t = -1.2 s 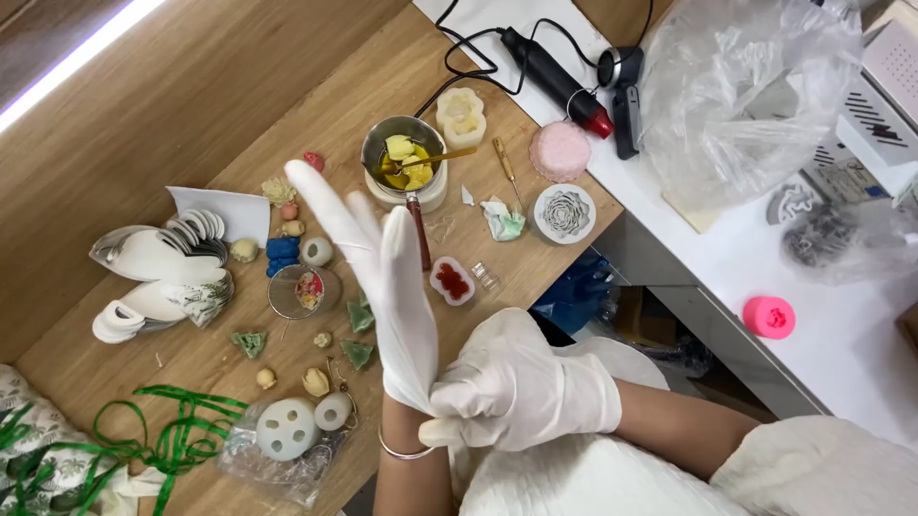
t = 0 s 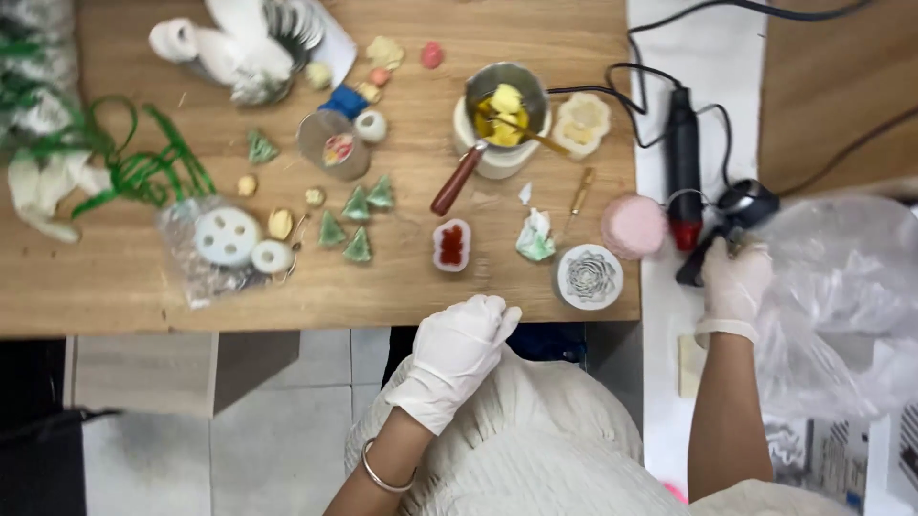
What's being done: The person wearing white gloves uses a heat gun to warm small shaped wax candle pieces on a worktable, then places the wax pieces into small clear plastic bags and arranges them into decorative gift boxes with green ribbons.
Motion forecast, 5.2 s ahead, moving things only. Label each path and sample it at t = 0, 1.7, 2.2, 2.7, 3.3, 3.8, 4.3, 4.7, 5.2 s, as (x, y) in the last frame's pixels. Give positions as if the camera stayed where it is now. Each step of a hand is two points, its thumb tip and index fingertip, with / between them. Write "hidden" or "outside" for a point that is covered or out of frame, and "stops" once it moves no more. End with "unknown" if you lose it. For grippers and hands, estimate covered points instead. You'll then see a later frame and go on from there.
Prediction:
black handheld blower with round head: (729, 226) (661, 343) (582, 335) (419, 365) (374, 281) (323, 223) (329, 214) stops
left hand: (517, 315)/(495, 328) (497, 153)/(493, 155) (381, 242)/(383, 240) (324, 366)/(322, 358) (326, 288)/(319, 266) (340, 239)/(336, 195) (346, 233)/(336, 179) (341, 237)/(332, 188) (340, 235)/(333, 189)
right hand: (715, 238)/(731, 241) (736, 382)/(723, 354) (632, 366)/(610, 335) (443, 368)/(453, 323) (397, 313)/(432, 258) (352, 260)/(370, 227) (358, 255)/(380, 226) (349, 247)/(379, 221) (350, 254)/(380, 225)

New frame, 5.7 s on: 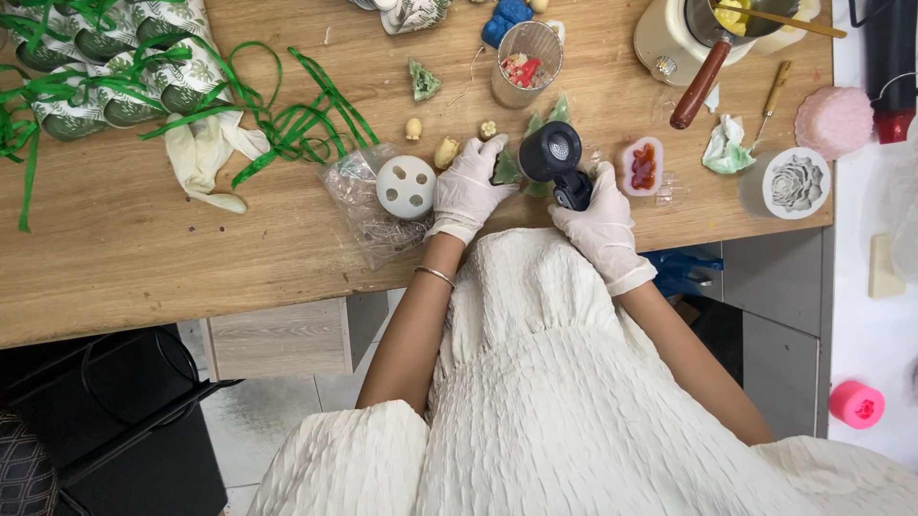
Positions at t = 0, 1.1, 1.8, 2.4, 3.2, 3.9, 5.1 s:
black handheld blower with round head: (558, 163) (561, 165) (559, 165) (558, 166) (558, 165) (559, 165) (534, 164)
right hand: (551, 207)/(581, 174) (554, 209)/(584, 178) (553, 209)/(582, 178) (552, 210)/(582, 178) (553, 210)/(582, 178) (553, 209)/(583, 177) (541, 200)/(563, 166)

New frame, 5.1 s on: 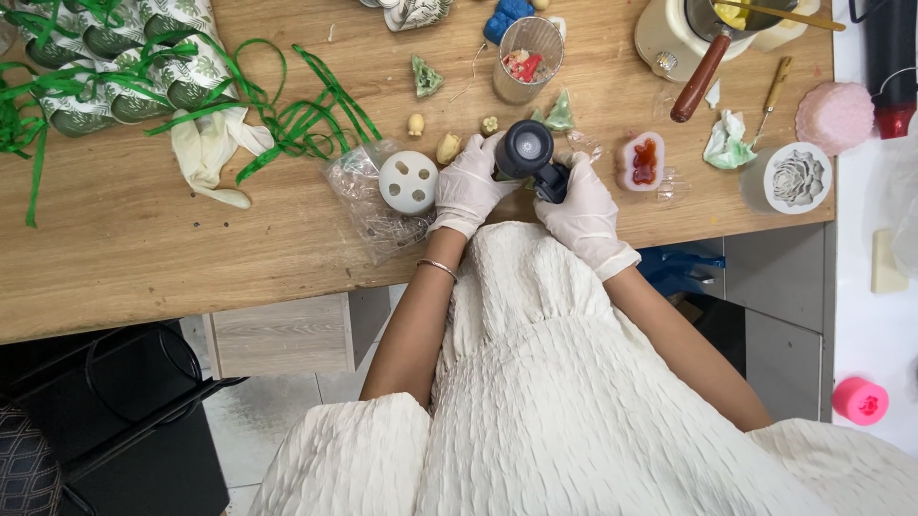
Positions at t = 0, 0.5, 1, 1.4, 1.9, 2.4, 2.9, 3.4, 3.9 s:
black handheld blower with round head: (534, 159) (537, 158) (538, 172) (557, 171) (567, 161) (564, 158) (563, 167) (608, 165) (600, 146)
green tree-shaped wax piece: hidden hidden (505, 149) (507, 160) (503, 149) (516, 155) (527, 160) (538, 164) (533, 166)
left hand: (521, 179)/(505, 133) (523, 181)/(508, 135) (516, 175)/(506, 130) (517, 177)/(506, 130) (521, 164)/(499, 134) (521, 159)/(512, 125) (522, 154)/(518, 133) (537, 142)/(529, 130) (540, 157)/(527, 132)
right hand: (540, 194)/(562, 161) (539, 198)/(561, 165) (545, 207)/(569, 171) (556, 207)/(586, 172) (559, 203)/(591, 170) (561, 194)/(592, 162) (561, 207)/(591, 174) (581, 206)/(622, 185) (577, 191)/(619, 167)

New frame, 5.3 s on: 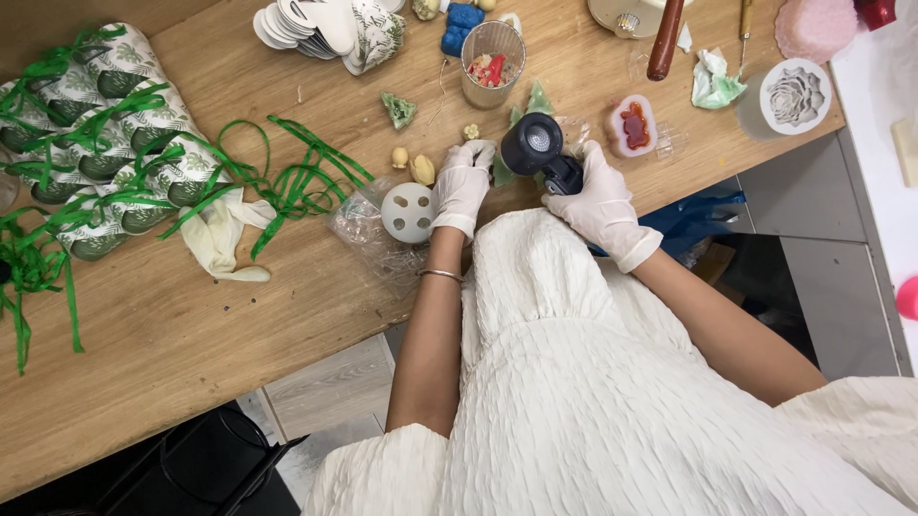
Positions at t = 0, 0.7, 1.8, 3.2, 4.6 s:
left hand: (492, 148)/(490, 147) (488, 151)/(487, 150) (486, 148)/(487, 149) (506, 179)/(478, 136) (515, 167)/(492, 159)

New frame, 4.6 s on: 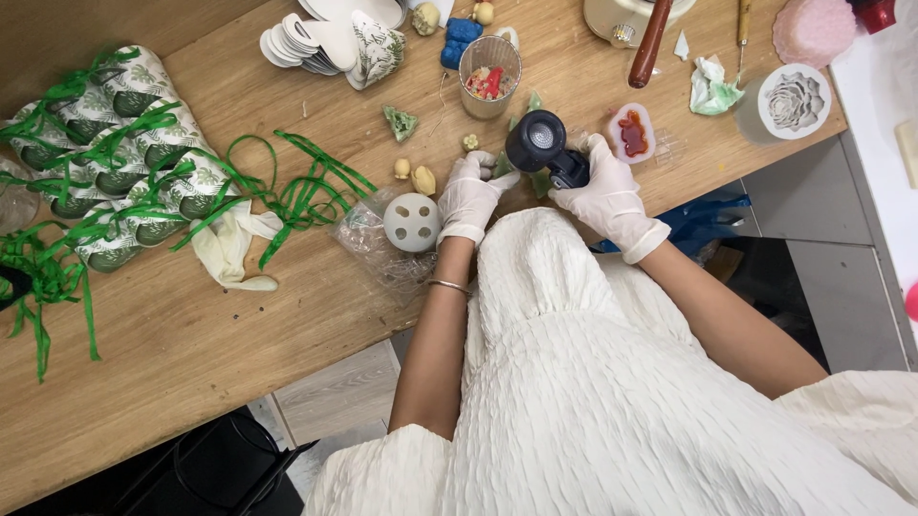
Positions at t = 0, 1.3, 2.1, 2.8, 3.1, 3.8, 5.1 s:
black handheld blower with round head: (546, 149) (545, 150) (549, 150) (550, 154) (550, 154) (557, 146) (562, 139)
left hand: (513, 172)/(491, 165) (502, 165)/(492, 165) (499, 158)/(489, 163) (492, 159)/(487, 161) (492, 159)/(486, 161) (482, 147)/(492, 163) (487, 153)/(494, 169)
right hand: (552, 193)/(569, 148) (550, 194)/(567, 148) (555, 193)/(572, 149) (554, 197)/(574, 151) (554, 198)/(574, 154) (558, 190)/(579, 150) (559, 183)/(590, 141)

